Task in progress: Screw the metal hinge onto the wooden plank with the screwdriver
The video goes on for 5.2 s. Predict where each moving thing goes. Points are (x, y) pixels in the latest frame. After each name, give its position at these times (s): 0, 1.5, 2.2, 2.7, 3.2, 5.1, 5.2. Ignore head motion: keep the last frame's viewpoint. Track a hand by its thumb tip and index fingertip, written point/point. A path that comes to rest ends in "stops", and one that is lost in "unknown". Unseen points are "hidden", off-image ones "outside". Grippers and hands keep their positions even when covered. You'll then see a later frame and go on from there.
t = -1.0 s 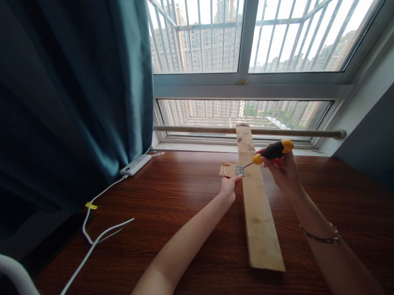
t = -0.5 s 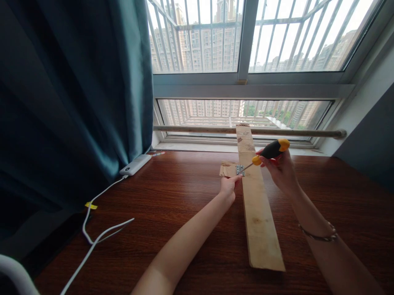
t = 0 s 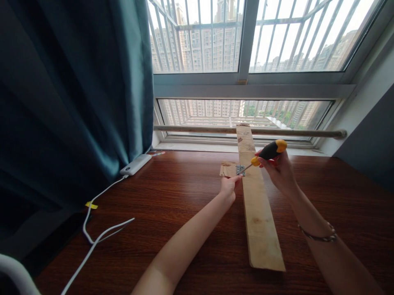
yellow and black screwdriver: (262, 157) (268, 160) (311, 152) (322, 198) (327, 207) (331, 206) (331, 206)
right hand: (258, 160)/(266, 150) (254, 159)/(265, 158) (301, 143)/(307, 149) (305, 180)/(315, 181) (309, 193)/(317, 192) (262, 181)/(261, 167) (247, 172)/(244, 163)

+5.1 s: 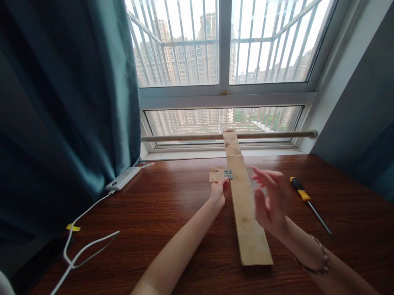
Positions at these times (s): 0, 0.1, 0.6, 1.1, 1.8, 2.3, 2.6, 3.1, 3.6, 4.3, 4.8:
small wooden piece with metal hinge: (217, 175) (217, 175) (217, 175) (217, 174) (218, 172) (226, 168) (235, 170) (239, 172) stops
left hand: (228, 178)/(225, 176) (228, 178)/(226, 176) (228, 178)/(226, 175) (229, 182)/(226, 178) (227, 183)/(223, 175) (225, 181)/(224, 179) (226, 183)/(225, 177) (231, 181)/(229, 177) (232, 182)/(229, 178) (234, 183)/(231, 179) (235, 184)/(233, 179)
right hand: (244, 181)/(243, 169) (233, 175)/(230, 166) (229, 176)/(229, 170) (218, 194)/(215, 182) (210, 204)/(210, 183) (222, 199)/(224, 179) (233, 196)/(237, 175) (241, 198)/(245, 181) (291, 188)/(299, 182) (286, 197)/(285, 190) (256, 213)/(251, 211)

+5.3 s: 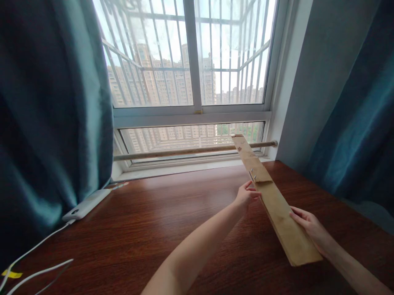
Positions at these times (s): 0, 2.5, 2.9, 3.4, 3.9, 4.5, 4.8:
long wooden plank: (271, 197) (282, 186) stops
small wooden piece with metal hinge: (260, 175) (273, 173) stops
left hand: (262, 195)/(252, 181) (190, 219)/(194, 207) (202, 221)/(202, 205) (207, 245)/(209, 219) (208, 243)/(210, 235) stops
right hand: (288, 213)/(281, 208) outside (196, 230)/(198, 207) (193, 256)/(186, 227) (191, 251)/(181, 237) stops

